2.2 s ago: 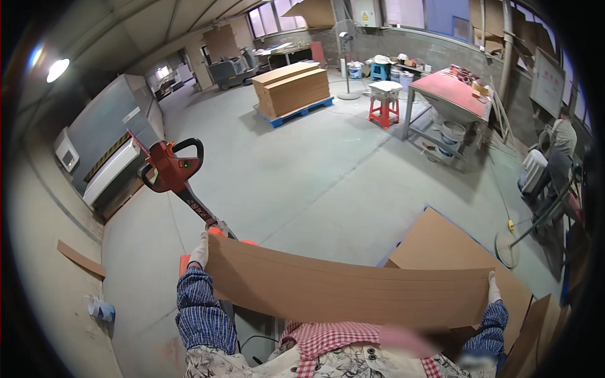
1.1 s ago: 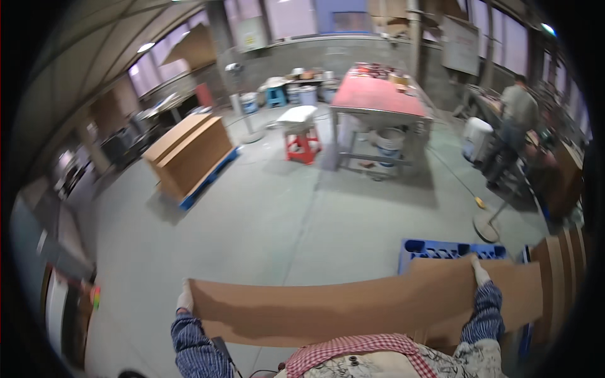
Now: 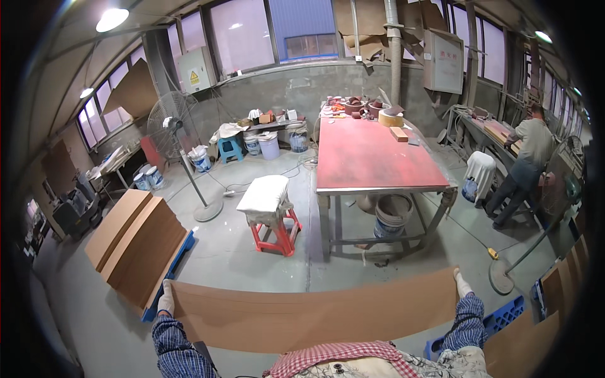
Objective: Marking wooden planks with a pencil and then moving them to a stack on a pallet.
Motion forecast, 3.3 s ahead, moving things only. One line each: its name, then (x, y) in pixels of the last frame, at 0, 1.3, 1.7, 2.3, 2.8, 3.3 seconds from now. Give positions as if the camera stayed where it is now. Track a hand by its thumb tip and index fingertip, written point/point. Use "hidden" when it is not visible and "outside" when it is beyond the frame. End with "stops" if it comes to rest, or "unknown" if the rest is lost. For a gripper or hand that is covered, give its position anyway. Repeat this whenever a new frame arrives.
stack of long wooden planks: (314, 317) (304, 204) (321, 192) (331, 180) (331, 173) (327, 182)
left hand: (167, 281)/(173, 291) (241, 150)/(242, 165) (280, 131)/(276, 145) (325, 126)/(319, 136) (337, 127)/(336, 130) (347, 127)/(345, 131)
right hand: (457, 268)/(457, 278) (406, 206)/(401, 219) (405, 212)/(400, 223) (373, 221)/(369, 233) (357, 206)/(351, 221) (349, 214)/(334, 232)

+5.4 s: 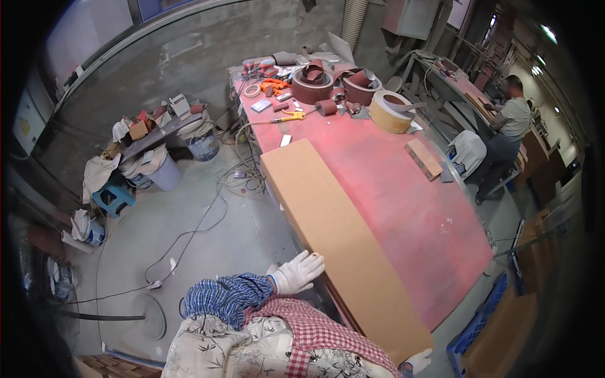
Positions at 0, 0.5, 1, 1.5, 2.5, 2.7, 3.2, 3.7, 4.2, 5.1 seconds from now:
stack of long wooden planks: (352, 250) (314, 192) stops
flat white cover board: hidden (294, 198) (294, 198) (300, 190) (283, 167) (280, 166) (279, 166) (276, 166) stops
left hand: (313, 281)/(320, 266) (244, 262)/(244, 257) (244, 239)/(244, 240) (291, 213)/(298, 207) (298, 186)/(301, 182) stops
right hand: (431, 349)/(429, 357) (329, 265)/(328, 274) (277, 238)/(277, 250) (294, 230)/(291, 235) (301, 195)/(308, 194) (296, 203)/(303, 202) (302, 202)/(317, 197) (298, 201)/(311, 190) stops

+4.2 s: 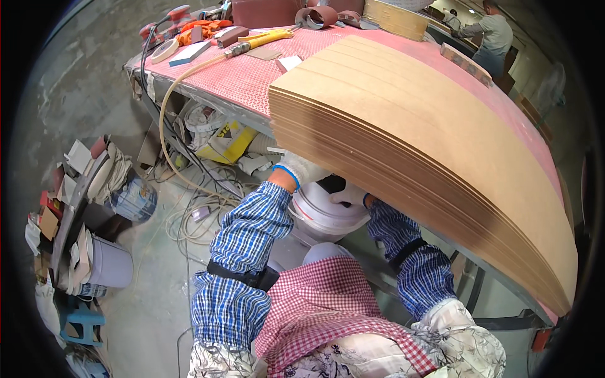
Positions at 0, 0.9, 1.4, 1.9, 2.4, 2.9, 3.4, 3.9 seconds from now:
flat white cover board: (278, 150) (277, 150) (273, 148) (310, 172) (329, 187) (414, 216) stops
left hand: (338, 164)/(332, 152) (336, 166)/(332, 153) (332, 162)/(330, 150) (341, 209)/(346, 193) (349, 232)/(350, 216) (352, 243)/(353, 222) (427, 138)/(422, 89) (407, 97)/(402, 73)
right hand: (332, 202)/(341, 175) (329, 202)/(339, 180) (331, 198)/(340, 179) (375, 237)/(378, 229) (401, 271)/(404, 261) (470, 353)/(482, 307) (564, 240)/(573, 224) (533, 150)/(529, 161)

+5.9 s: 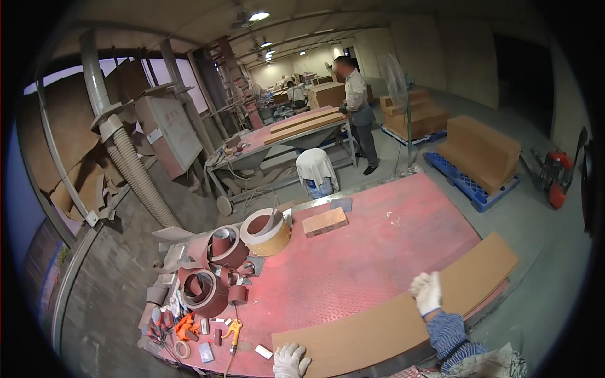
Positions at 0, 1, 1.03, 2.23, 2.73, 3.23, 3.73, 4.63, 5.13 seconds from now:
small white sanding block: (264, 352) (264, 352) (264, 352) (262, 351) (316, 335) (354, 339) (356, 334) (360, 338) (354, 341)
left hand: (311, 355)/(307, 346) (315, 355)/(308, 345) (315, 356)/(307, 346) (273, 354)/(257, 354) (318, 339)/(305, 327) (349, 340)/(346, 333) (355, 345)/(346, 329) (359, 344)/(349, 334) (355, 350)/(345, 336)
right hand: (445, 272)/(435, 278) (431, 291)/(442, 280) (430, 290)/(442, 280) (428, 294)/(441, 285) (425, 295)/(439, 284) (460, 354)/(465, 347) outside outside (481, 349)/(481, 350)

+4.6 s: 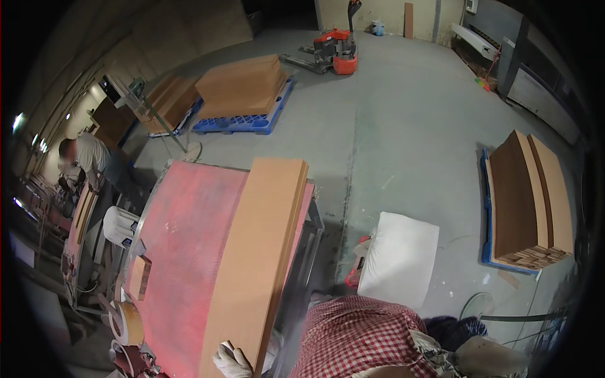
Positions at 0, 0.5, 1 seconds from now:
right hand: (402, 307)/(405, 306) (353, 249)/(356, 247) (301, 203)/(306, 202)

